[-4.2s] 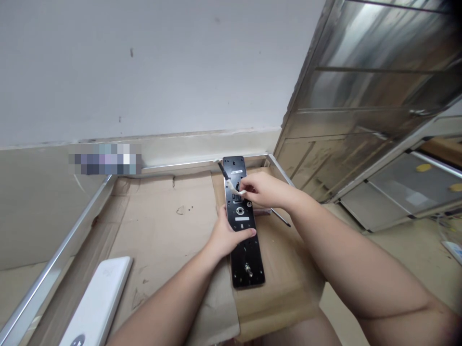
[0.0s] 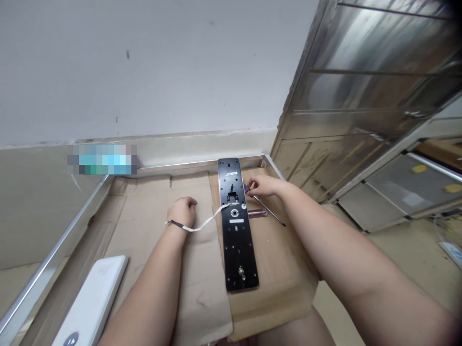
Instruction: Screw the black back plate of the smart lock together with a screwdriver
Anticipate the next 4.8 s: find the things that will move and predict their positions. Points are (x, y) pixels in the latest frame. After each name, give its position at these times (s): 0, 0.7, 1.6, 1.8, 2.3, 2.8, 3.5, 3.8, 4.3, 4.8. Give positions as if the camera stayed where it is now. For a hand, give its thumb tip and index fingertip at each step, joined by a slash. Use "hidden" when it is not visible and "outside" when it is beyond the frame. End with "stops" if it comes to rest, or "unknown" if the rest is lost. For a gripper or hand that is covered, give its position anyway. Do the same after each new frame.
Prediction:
screwdriver with purple and red handle: (259, 201) hidden (242, 166) (242, 163) stops
tiny black screw: hidden hidden (213, 204) (210, 197) (208, 193) (207, 193) (210, 196) (207, 195) stops
left hand: (192, 206)/(196, 205) (210, 199)/(206, 196) (211, 199)/(205, 197) (211, 200)/(204, 197) (209, 198)/(201, 197) (208, 196)/(199, 196) (208, 199)/(203, 195) (206, 196)/(200, 194) stops

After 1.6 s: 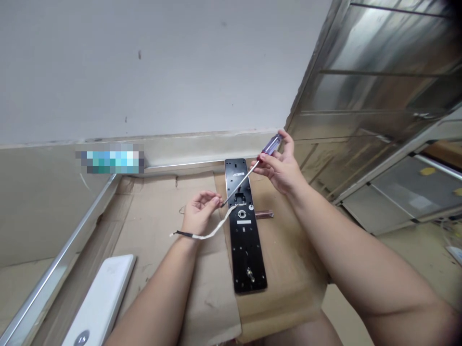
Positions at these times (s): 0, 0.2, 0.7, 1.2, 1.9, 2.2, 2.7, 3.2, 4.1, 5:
screwdriver with purple and red handle: (254, 166) (254, 164) (254, 162) (254, 163) (254, 161) (254, 161) (256, 161) (254, 162) (251, 164) (235, 174)
tiny black screw: (221, 205) (218, 197) (216, 193) (214, 193) (217, 197) (214, 195) (212, 191) (213, 194) (209, 193) (195, 189)
left hand: (219, 200)/(213, 197) (218, 200)/(211, 197) (217, 198)/(208, 197) (215, 197)/(207, 196) (215, 199)/(209, 196) (213, 196)/(207, 194) (213, 195)/(210, 193) (213, 195)/(210, 195) (208, 194)/(203, 193) (194, 191)/(193, 190)
right hand: (260, 154)/(278, 132) (261, 151)/(283, 131) (260, 152)/(283, 132) (258, 153)/(281, 133) (263, 155)/(283, 127) (260, 156)/(285, 129) (264, 153)/(288, 130) (263, 153)/(287, 130) (260, 156)/(283, 136) (246, 177)/(268, 157)

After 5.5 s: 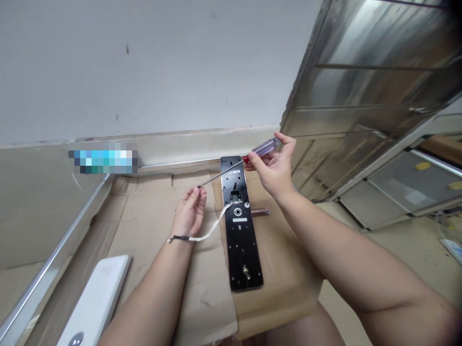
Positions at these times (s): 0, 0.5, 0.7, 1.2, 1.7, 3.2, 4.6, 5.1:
black smart lock panel with white cable: (240, 222) (240, 222) (240, 222) (239, 223) (247, 241) (248, 246) stops
screwdriver with purple and red handle: (241, 161) (244, 159) (249, 155) (263, 148) (266, 146) (241, 129) (226, 130) (228, 130)
tiny black screw: (199, 186) (204, 189) (208, 185) (217, 177) (220, 179) (222, 170) (217, 172) (217, 172)
left hand: (198, 190)/(196, 190) (206, 192)/(202, 192) (212, 196)/(207, 187) (231, 201)/(228, 195) (241, 212)/(240, 204) (242, 215)/(223, 185) (241, 217)/(234, 193) (241, 218)/(234, 194)
right hand: (253, 154)/(273, 136) (254, 154)/(277, 127) (260, 151)/(286, 122) (275, 141)/(311, 114) (279, 141)/(315, 113) (241, 132)/(266, 78) (226, 100)/(230, 89) (225, 90)/(232, 87)

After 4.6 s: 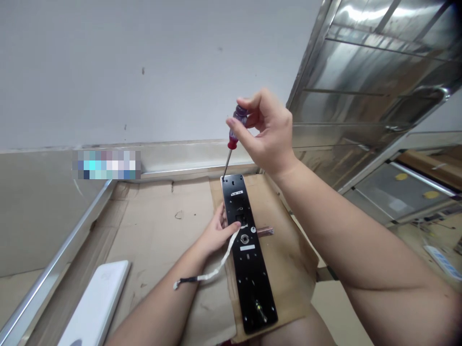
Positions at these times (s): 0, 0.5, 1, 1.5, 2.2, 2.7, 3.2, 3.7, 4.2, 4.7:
right hand: (233, 121)/(236, 112) (232, 114)/(237, 111) (233, 109)/(236, 114) (237, 111)/(238, 115) (225, 112)/(237, 114) (228, 112)/(232, 109) (226, 111)/(235, 113) (225, 110)/(238, 115) (226, 120)/(233, 113) (231, 122)/(238, 113)

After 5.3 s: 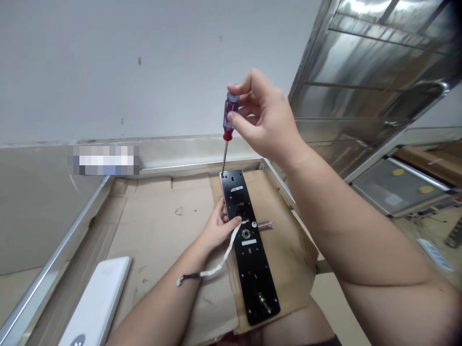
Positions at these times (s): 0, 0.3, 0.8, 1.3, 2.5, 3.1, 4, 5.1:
black smart lock panel with white cable: (248, 244) (249, 245) (249, 245) (248, 244) (238, 208) (235, 204) stops
screwdriver with purple and red handle: (227, 136) (227, 135) (237, 137) (272, 217) (255, 201) (255, 206) (268, 203) (268, 199)
tiny black screw: (195, 210) (195, 210) hidden hidden hidden hidden (200, 209) (208, 199)
left hand: (242, 218)/(234, 197) (242, 218)/(233, 196) (243, 219)/(236, 197) (242, 218)/(235, 197) (238, 214)/(235, 201) (235, 207)/(232, 196) (198, 213)/(198, 210) (206, 198)/(204, 198)
right hand: (229, 116)/(238, 105) (228, 116)/(236, 103) (249, 115)/(256, 96) (246, 181)/(253, 181) (243, 175)/(245, 176) (237, 184)/(242, 183) (253, 174)/(258, 177) (261, 177)/(260, 170)

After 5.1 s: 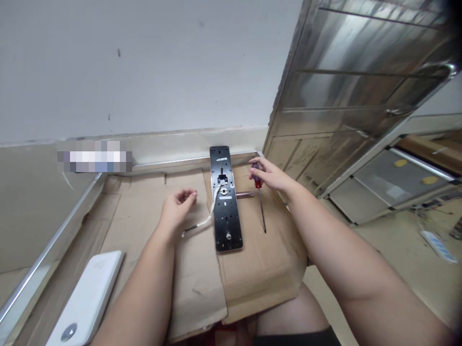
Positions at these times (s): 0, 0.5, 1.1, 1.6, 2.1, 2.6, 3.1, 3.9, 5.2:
screwdriver with purple and red handle: (259, 192) (252, 166) (250, 166) (247, 166) (247, 161) (268, 165) (251, 190) (243, 200) (248, 200)
tiny black screw: (196, 193) (209, 192) (209, 190) (206, 190) (211, 192) (233, 204) (233, 214) (232, 215) (226, 218)
left hand: (196, 194)/(195, 194) (209, 197)/(207, 194) (209, 195)/(205, 192) (207, 193)/(204, 191) (210, 196)/(207, 193) (223, 209)/(215, 197) (227, 219)/(221, 206) stops
right hand: (251, 170)/(251, 164) (270, 145)/(280, 148) (271, 146)/(280, 148) (269, 147)/(277, 148) (257, 156)/(274, 135) (272, 160)/(305, 119) (256, 198)/(270, 160) (260, 203)/(253, 182) (255, 204)/(268, 190)

